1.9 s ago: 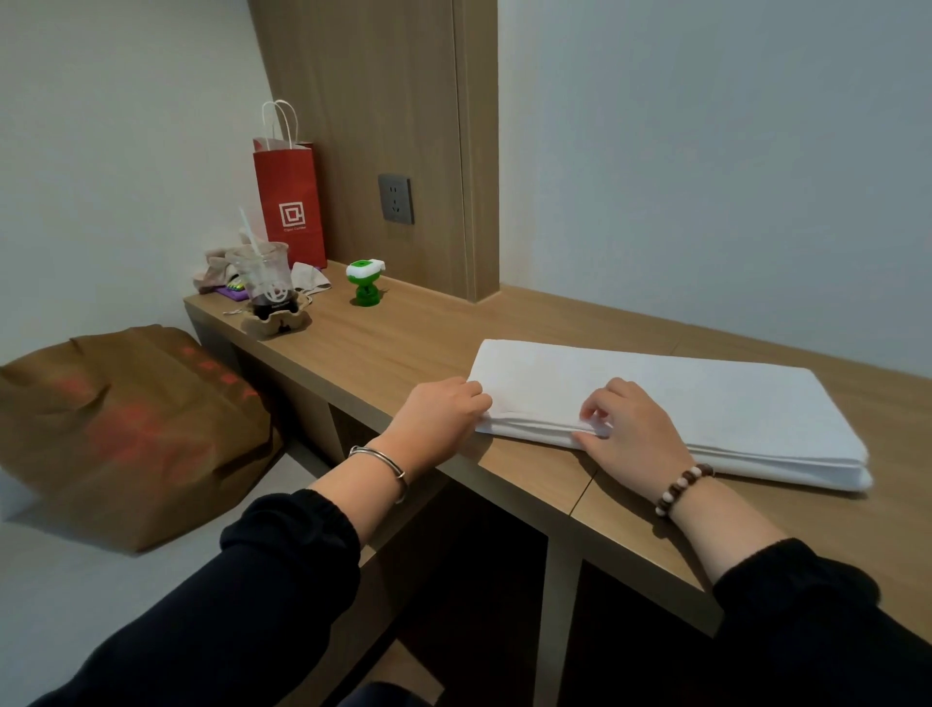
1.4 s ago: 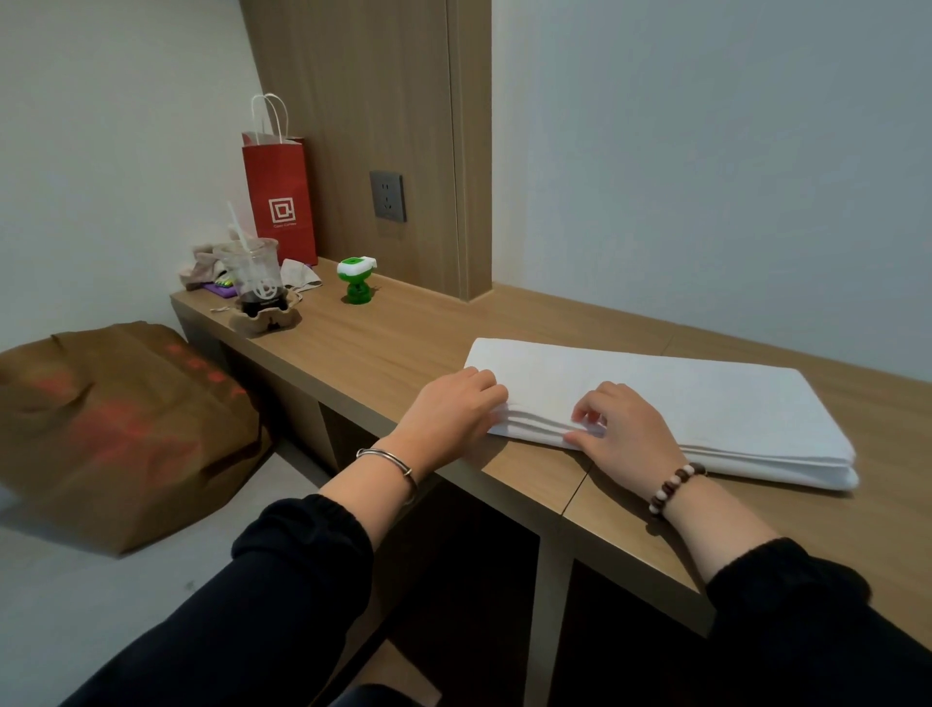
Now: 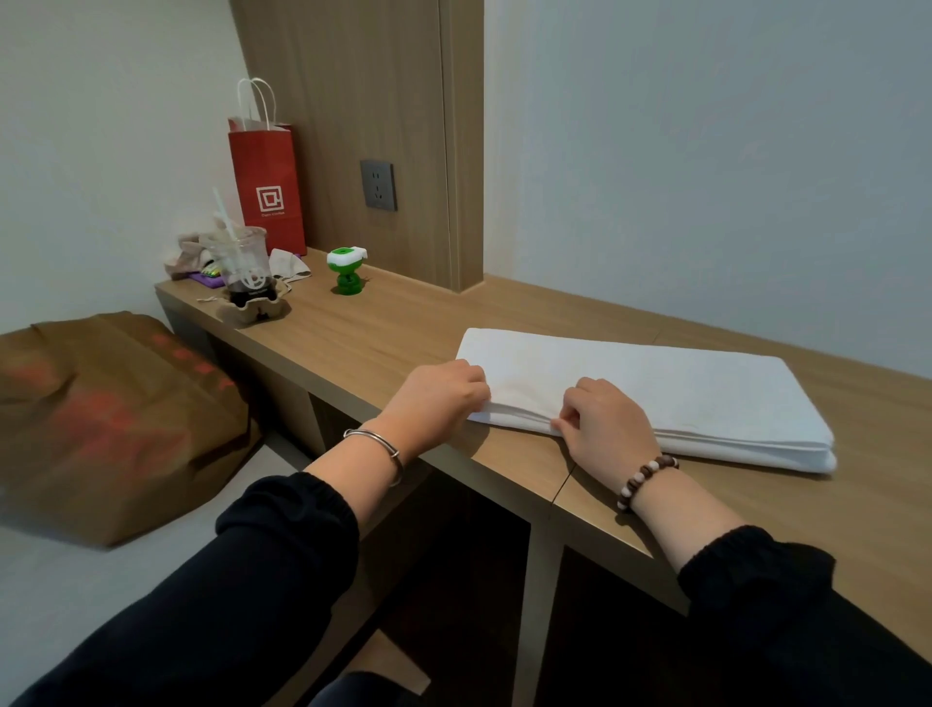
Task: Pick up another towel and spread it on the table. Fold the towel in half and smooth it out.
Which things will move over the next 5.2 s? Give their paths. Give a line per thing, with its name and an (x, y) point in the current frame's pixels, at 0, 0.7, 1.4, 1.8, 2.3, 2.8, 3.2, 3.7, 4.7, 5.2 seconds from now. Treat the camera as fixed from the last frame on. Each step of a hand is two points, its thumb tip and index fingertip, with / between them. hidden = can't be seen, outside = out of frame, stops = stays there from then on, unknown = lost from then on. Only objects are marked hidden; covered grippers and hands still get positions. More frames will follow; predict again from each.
folded white towel: (645, 394) (647, 392) (622, 389) (622, 393) (622, 391) (618, 400) (616, 400) (619, 404) (575, 398) (311, 326)
left hand: (473, 393)/(481, 395) (507, 366)/(503, 369) (553, 387)/(555, 359) (552, 388)/(538, 354) (554, 370)/(540, 358) (594, 362)/(589, 339) (546, 366)/(536, 342) (547, 375)/(540, 355) (518, 368)/(520, 361) (244, 316)/(238, 313)
right hand: (549, 411)/(564, 420) (559, 413)/(557, 416) (668, 401)/(678, 437) (586, 371)/(593, 352) (702, 378)/(723, 358) (614, 363)/(627, 343) (706, 393)/(728, 371) (717, 388)/(750, 363) (607, 371)/(615, 372) (353, 283)/(356, 279)

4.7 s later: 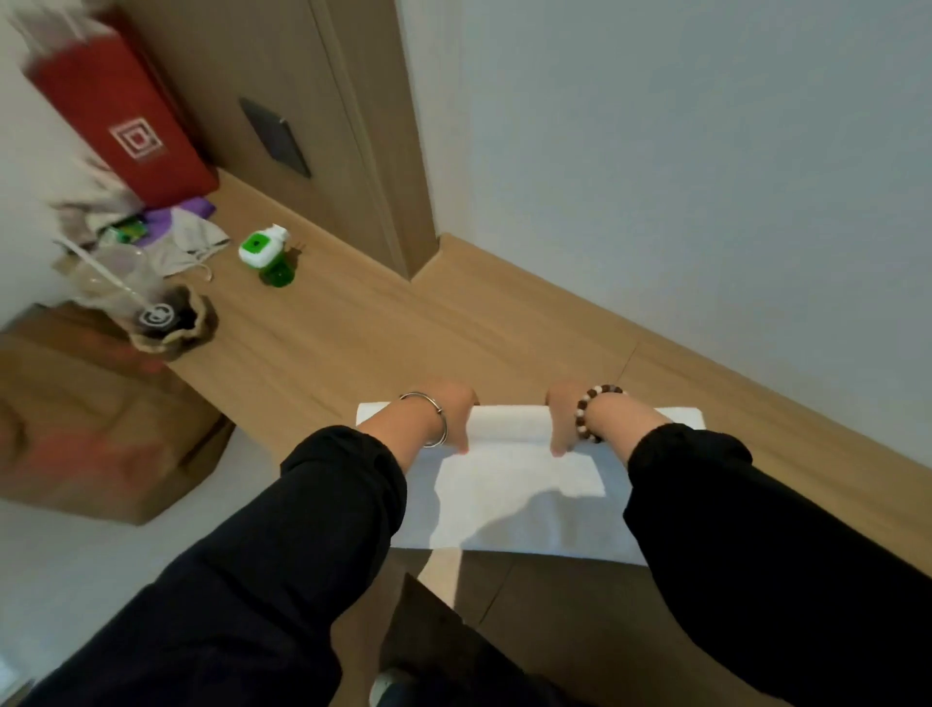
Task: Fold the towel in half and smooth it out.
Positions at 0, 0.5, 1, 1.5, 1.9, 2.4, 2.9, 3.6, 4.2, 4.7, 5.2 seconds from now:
folded white towel: (517, 481) (174, 523) outside outside outside outside outside outside outside outside outside
left hand: (462, 447)/(468, 423) (153, 482)/(146, 472) outside outside outside outside outside outside outside outside outside
right hand: (552, 452)/(565, 434) (260, 428)/(259, 444) outside outside outside outside outside outside outside outside outside

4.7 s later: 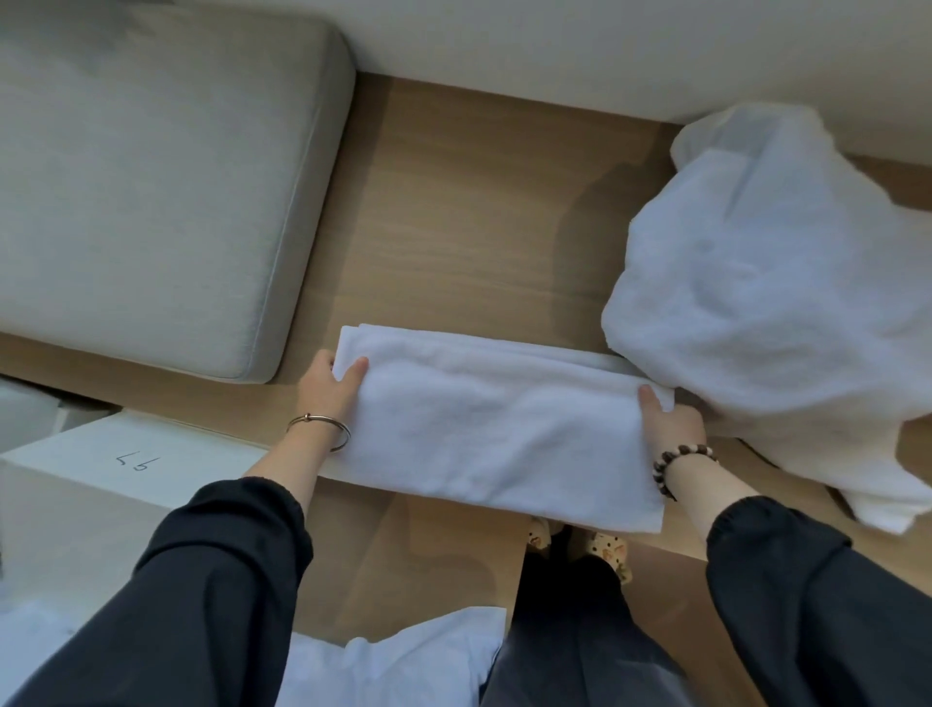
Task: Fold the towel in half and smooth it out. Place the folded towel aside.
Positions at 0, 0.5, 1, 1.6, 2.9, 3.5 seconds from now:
folded white towel: (495, 433) (499, 416) (462, 423) (463, 416) (461, 389) (461, 389)
left hand: (361, 358)/(344, 376) (360, 354)/(356, 367) (307, 369)/(307, 387) (456, 396)/(451, 351) (687, 348)/(684, 266) (702, 299)/(680, 302)
right hand: (643, 383)/(645, 410) (644, 360)/(659, 371) (609, 353)/(606, 383) (542, 396)/(562, 346) (751, 376)/(798, 295) (824, 348)/(812, 302)

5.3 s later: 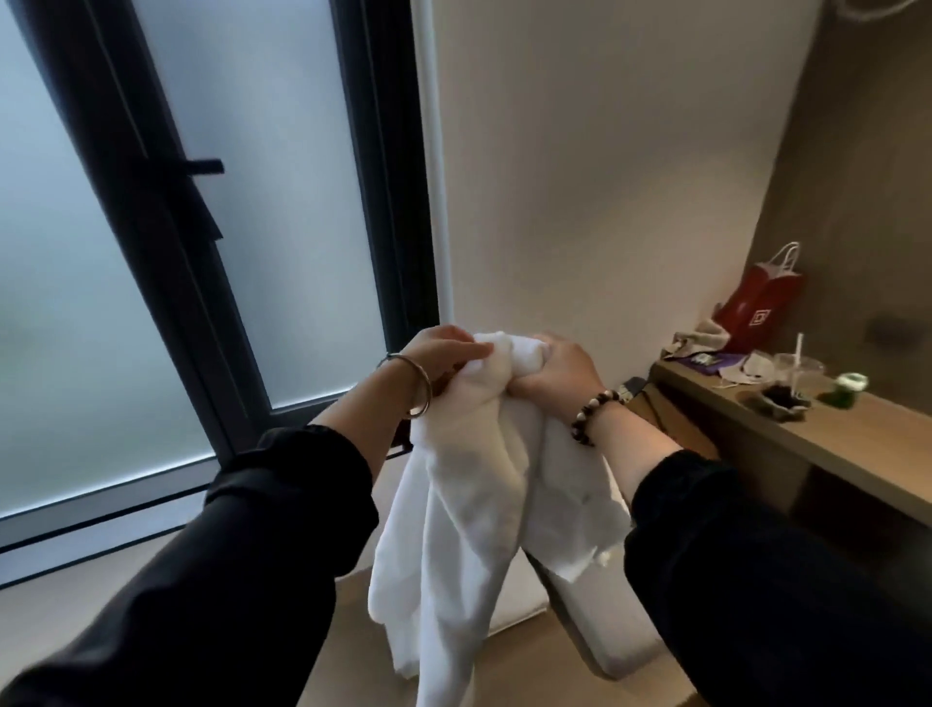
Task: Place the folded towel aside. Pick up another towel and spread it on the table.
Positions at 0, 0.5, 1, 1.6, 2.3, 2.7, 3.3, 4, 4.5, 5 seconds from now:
large white bath towel: (481, 481) (794, 458) outside outside outside outside outside outside outside outside
right hand: (496, 382)/(511, 362) (868, 331)/(874, 312) outside outside outside outside outside outside outside outside

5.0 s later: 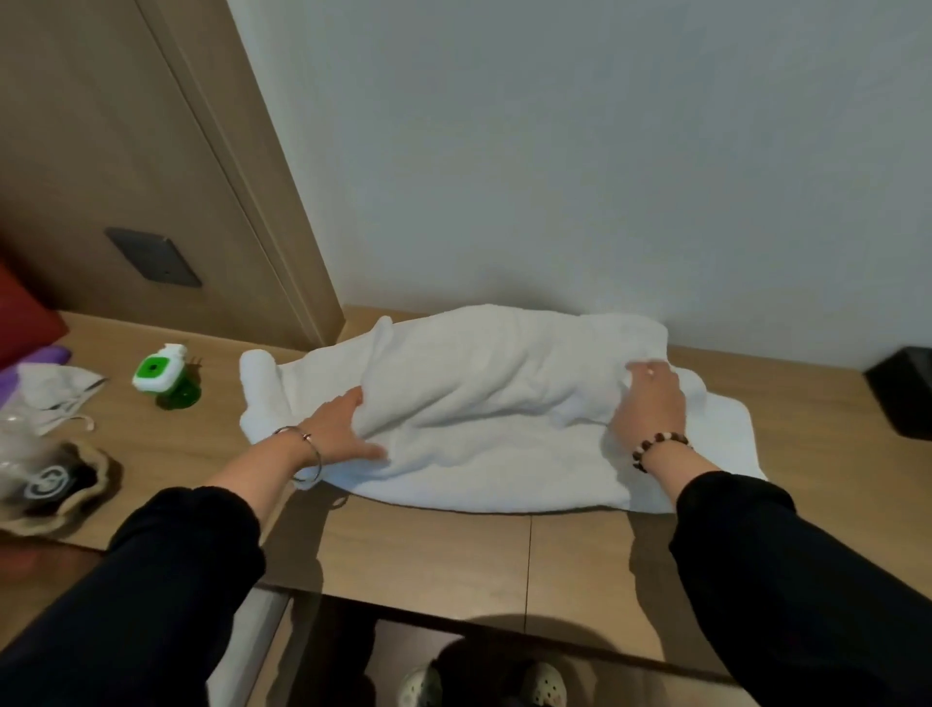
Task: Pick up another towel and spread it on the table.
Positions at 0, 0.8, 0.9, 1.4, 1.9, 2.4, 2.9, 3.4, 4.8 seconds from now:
large white bath towel: (502, 408) (463, 331) (464, 264) (484, 156) (412, 175) (368, 170) (466, 161) (447, 219) (485, 400)
left hand: (386, 449)/(364, 393) (383, 235)/(377, 241) (411, 131)/(397, 150) outside outside outside outside outside (481, 281)/(489, 266)
right hand: (630, 403)/(630, 369) (505, 194)/(504, 183) (538, 86)/(538, 69) outside outside outside outside outside (674, 240)/(738, 192)

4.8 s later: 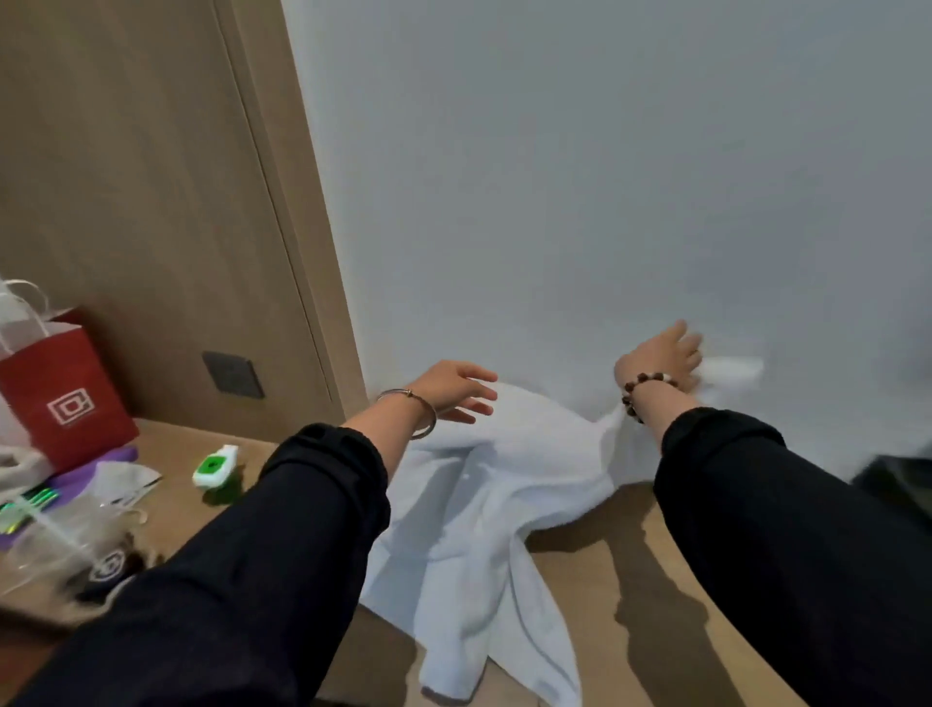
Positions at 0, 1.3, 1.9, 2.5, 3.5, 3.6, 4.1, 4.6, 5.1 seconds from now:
large white bath towel: (495, 496) (514, 509) (573, 546) (556, 520) (552, 515) (556, 515) (583, 533) (545, 545) (529, 555)
left hand: (490, 393)/(496, 382) (445, 489)/(439, 425) (504, 524)/(488, 532) (414, 408)/(421, 384) (376, 497)/(362, 516) (410, 519)/(414, 536) (509, 550)/(513, 545) (324, 590)/(381, 601) (409, 639)/(418, 650)
right hand: (639, 363)/(682, 329) (534, 581)/(525, 509) (550, 626)/(567, 540) (606, 540)/(605, 493) (584, 499)/(596, 502) (579, 507)/(590, 516) (560, 536)/(583, 524) (477, 551)/(485, 509) (451, 613)/(465, 553)

